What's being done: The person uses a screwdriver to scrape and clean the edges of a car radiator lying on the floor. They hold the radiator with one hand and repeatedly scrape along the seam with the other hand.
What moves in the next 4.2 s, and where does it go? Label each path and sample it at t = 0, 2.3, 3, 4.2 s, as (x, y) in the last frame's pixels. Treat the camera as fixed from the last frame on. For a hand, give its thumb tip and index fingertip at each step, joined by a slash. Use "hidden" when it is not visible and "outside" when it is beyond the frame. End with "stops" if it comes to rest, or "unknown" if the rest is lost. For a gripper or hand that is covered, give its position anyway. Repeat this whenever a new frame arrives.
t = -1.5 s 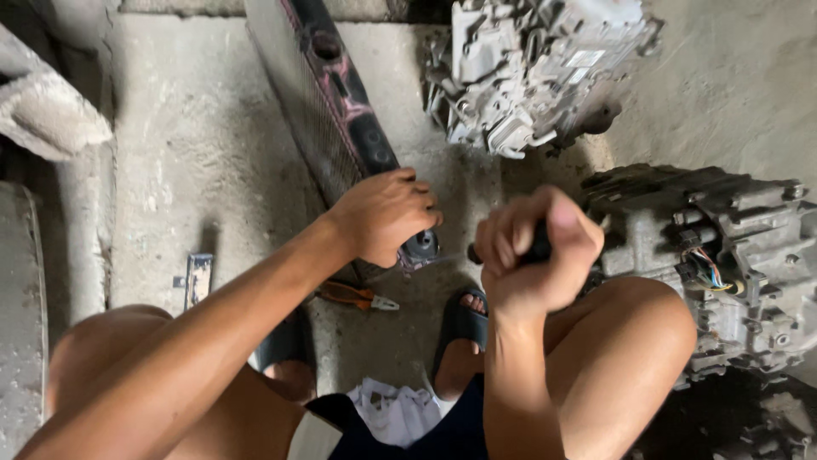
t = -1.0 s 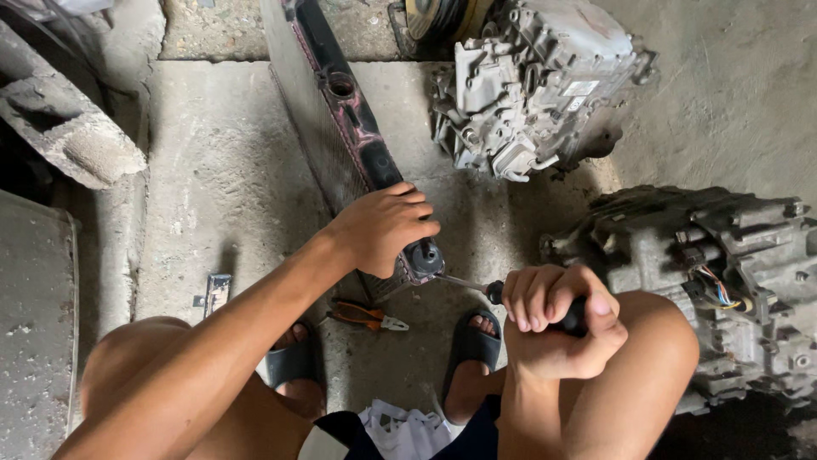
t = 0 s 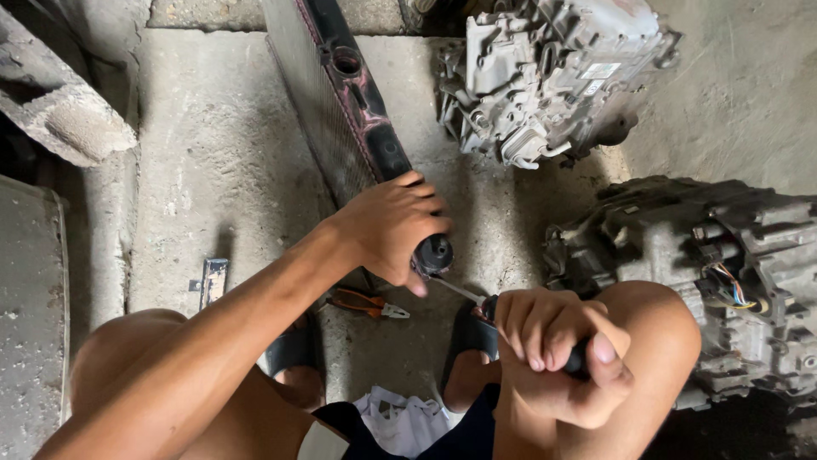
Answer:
screwdriver with black and red handle: (503, 314) (493, 341) (490, 335) (508, 321)
left hand: (409, 288)/(429, 236) (444, 290)/(434, 246) (437, 294)/(429, 248) (461, 271)/(439, 244)
right hand: (596, 346)/(550, 369) (566, 373)/(564, 387) (580, 342)/(563, 363) (623, 359)/(566, 383)

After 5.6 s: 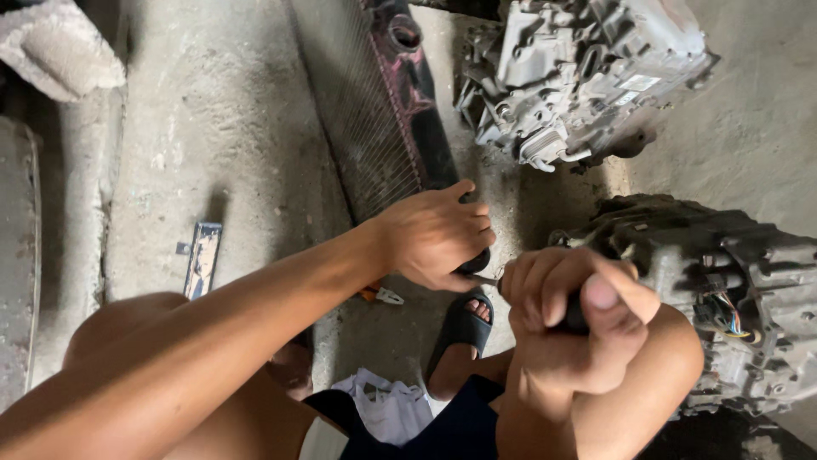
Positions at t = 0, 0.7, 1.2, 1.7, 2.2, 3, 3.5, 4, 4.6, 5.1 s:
screwdriver with black and red handle: (521, 294) (573, 324) (585, 331) (570, 336) (572, 330) (572, 312) (547, 301) (560, 275) (561, 261) (574, 296)
left hand: (473, 289)/(468, 243) (486, 281)/(472, 241) (486, 268)/(473, 240) (487, 269)/(470, 243) (488, 268)/(467, 246) (489, 274)/(461, 243) (503, 243)/(449, 248) (499, 245)/(449, 247) (488, 246)/(440, 250) (498, 242)/(446, 245)
right hand: (607, 305)/(545, 331) (712, 319)/(633, 355) (726, 333)/(646, 357) (686, 386)/(622, 392) (701, 380)/(627, 373) (733, 324)/(632, 328) (721, 343)/(598, 307) (754, 257)/(634, 272) (723, 211)/(647, 238) (762, 304)/(655, 315)

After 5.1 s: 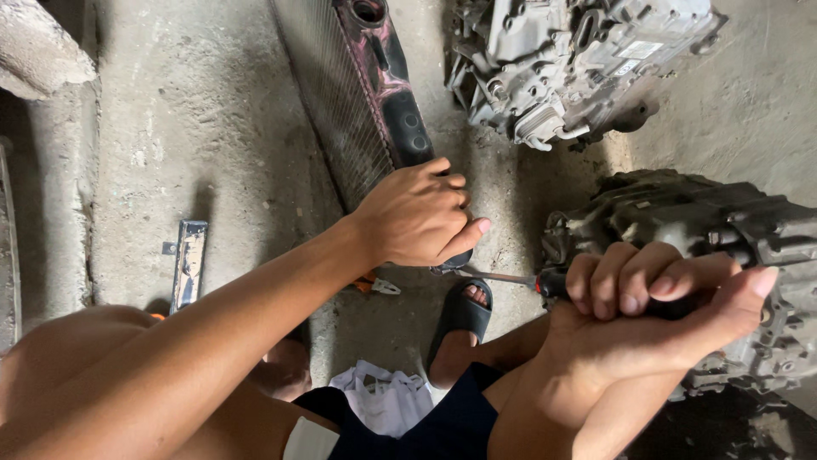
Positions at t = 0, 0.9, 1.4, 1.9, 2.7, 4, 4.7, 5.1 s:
screwdriver with black and red handle: (564, 286) (553, 262) (558, 258) (562, 250) (549, 292) (569, 271) (586, 298) (582, 307)
right hand: (774, 292)/(653, 305) (740, 239)/(639, 261) (742, 223)/(656, 245) (725, 201)/(660, 237) (730, 309)/(629, 316) (734, 251)/(664, 274) (737, 295)/(672, 297) (762, 298)/(676, 289)

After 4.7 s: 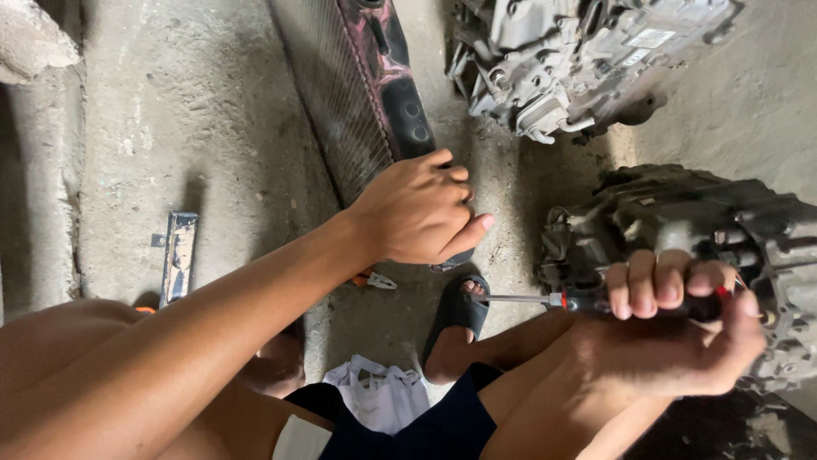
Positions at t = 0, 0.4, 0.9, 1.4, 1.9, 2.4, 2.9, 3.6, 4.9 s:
screwdriver with black and red handle: (592, 303) (588, 313) (574, 300) (547, 298) (553, 287) (544, 273) (564, 308) (513, 320) (563, 276)
left hand: (487, 225)/(433, 230) (486, 224)/(430, 228) (488, 227)/(432, 227) (488, 224)/(428, 227) (474, 216)/(432, 215) (476, 214)/(430, 214) (477, 216)/(433, 220) (475, 215)/(417, 222) (473, 217)/(423, 220)
right hand: (755, 305)/(684, 305) (784, 310)/(690, 297) (784, 309)/(686, 326) (747, 338)/(625, 325) (701, 283)/(557, 284) (653, 256)/(571, 298) (665, 356)/(561, 346) (531, 374)/(490, 352) (721, 285)/(638, 301)

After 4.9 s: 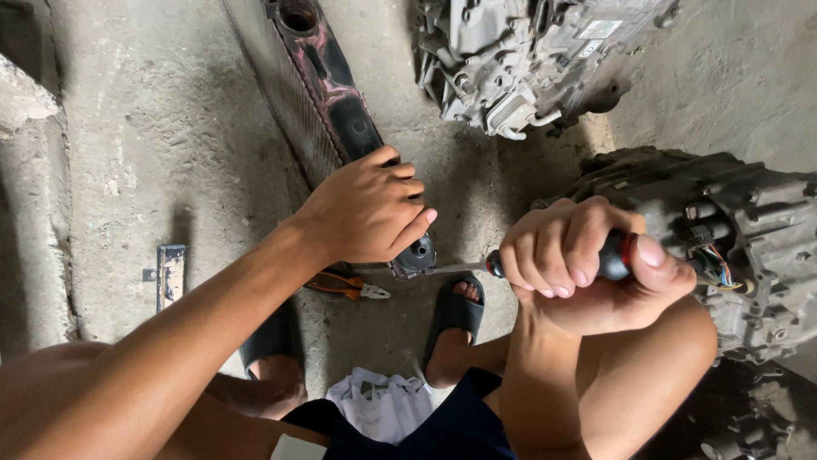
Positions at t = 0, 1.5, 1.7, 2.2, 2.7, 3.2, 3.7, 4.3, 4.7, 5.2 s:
black car radiator with pink stains: (329, 109) (338, 104) (332, 110) (332, 113) (334, 111) (353, 105) (348, 105) (321, 113) (320, 109) (309, 103)
screwdriver with black and red handle: (513, 262) (408, 332) (519, 281) (522, 271) (500, 283) (384, 323) (545, 281) (541, 322) (492, 307) (472, 323)
left hand: (435, 217)/(391, 225) (438, 216)/(393, 224) (436, 217)/(390, 226) (436, 220)/(391, 226) (437, 214)/(394, 226) (444, 215)/(407, 219) (444, 214)/(410, 218) (428, 220)/(392, 226) stops
right hand: (652, 253)/(583, 277) (342, 410)/(363, 393) (597, 313)/(556, 313) (666, 274)/(589, 296) (565, 303)/(501, 316) (313, 391)/(360, 360) (630, 293)/(537, 299) (661, 305)/(596, 296) (625, 305)/(542, 310) (538, 347)/(493, 334)

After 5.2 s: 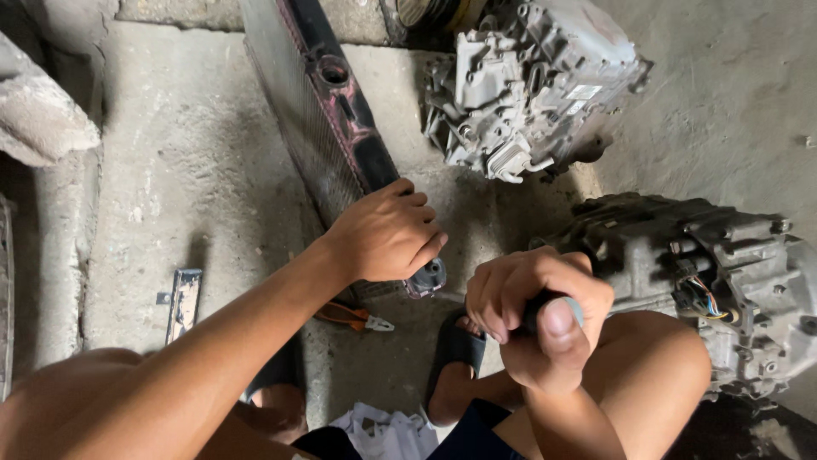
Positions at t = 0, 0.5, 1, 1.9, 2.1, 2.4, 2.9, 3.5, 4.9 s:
black car radiator with pink stains: (347, 141) (345, 142) (353, 141) (337, 151) (337, 152) (337, 153) (336, 152) (331, 153) (345, 149)
screwdriver with black and red handle: (498, 307) (462, 306) (464, 330) (481, 292) (498, 293) (505, 289) (509, 284) (512, 276) (489, 303)
left hand: (444, 237)/(407, 247) (444, 242)/(404, 251) (450, 241)/(412, 250) (430, 245)/(403, 259) (432, 247)/(402, 260) (434, 245)/(400, 262) (434, 245)/(400, 261) (431, 246)/(402, 259) (437, 249)/(414, 256)
right hand: (556, 312)/(512, 323) (489, 312)/(466, 317) (489, 351)/(452, 355) (624, 279)/(551, 300) (647, 281)/(569, 294) (640, 260)/(580, 284) (647, 250)/(585, 282) (630, 223)/(592, 264) (624, 301)/(564, 318)

